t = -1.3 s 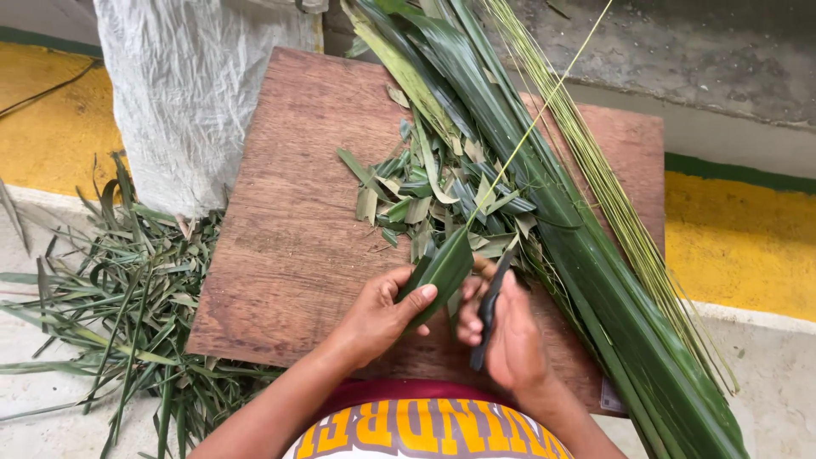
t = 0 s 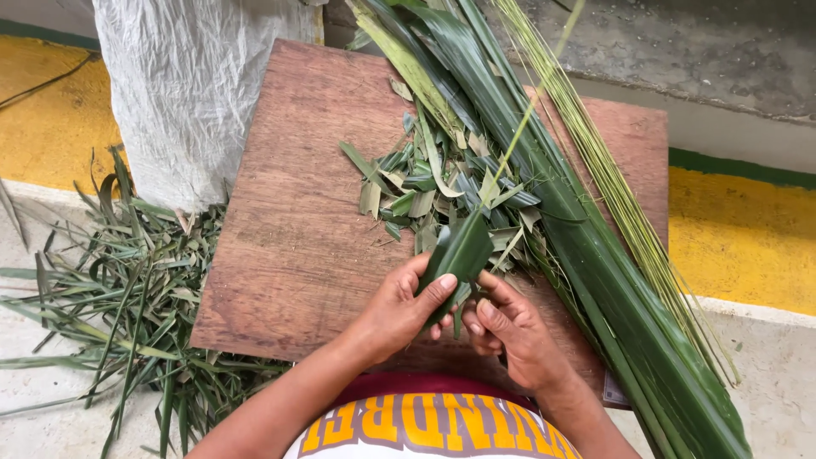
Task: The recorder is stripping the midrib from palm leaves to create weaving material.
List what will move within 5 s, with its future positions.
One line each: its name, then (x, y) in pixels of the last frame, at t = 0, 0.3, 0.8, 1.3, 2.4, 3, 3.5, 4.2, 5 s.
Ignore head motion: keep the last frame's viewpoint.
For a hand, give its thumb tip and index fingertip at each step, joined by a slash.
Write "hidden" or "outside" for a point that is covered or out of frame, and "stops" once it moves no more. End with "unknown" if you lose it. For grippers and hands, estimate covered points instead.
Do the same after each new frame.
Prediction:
green palm leaf with long bare midrib: (464, 252) (476, 253) (487, 261) (481, 286) (450, 262) (467, 253) (465, 266) (461, 275) (473, 265)
small black knife: (482, 296) (487, 291) (503, 280) (521, 267) hidden (468, 281) hidden hidden (490, 249)
left hand: (453, 276)/(463, 272) (457, 286)/(469, 283) (465, 297)/(475, 301) (457, 316)/(467, 321) (452, 295)/(437, 230) (445, 283)/(447, 301) (454, 289)/(453, 317) (442, 293)/(443, 326) (459, 290)/(455, 265)
right hand: (484, 308)/(466, 272) (492, 300)/(471, 272) (484, 300)/(489, 256) (500, 274)/(535, 219) (478, 271)/(467, 257) (471, 293)/(458, 269) (479, 299)/(478, 243) (549, 239)/(572, 195) (496, 264)/(488, 242)

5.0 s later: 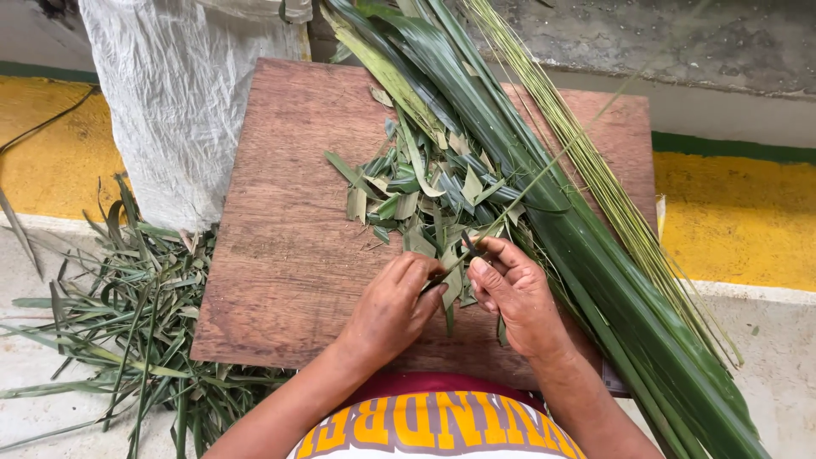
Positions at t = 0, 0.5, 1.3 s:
green palm leaf with long bare midrib: (455, 265) (442, 282) (439, 285)
small black knife: (472, 249) (452, 271) (457, 277)
left hand: (443, 292)/(436, 266) (439, 277)/(447, 278) (444, 294)/(443, 285)
right hand: (478, 264)/(470, 242) (453, 285)/(451, 249) (460, 292)/(452, 264)

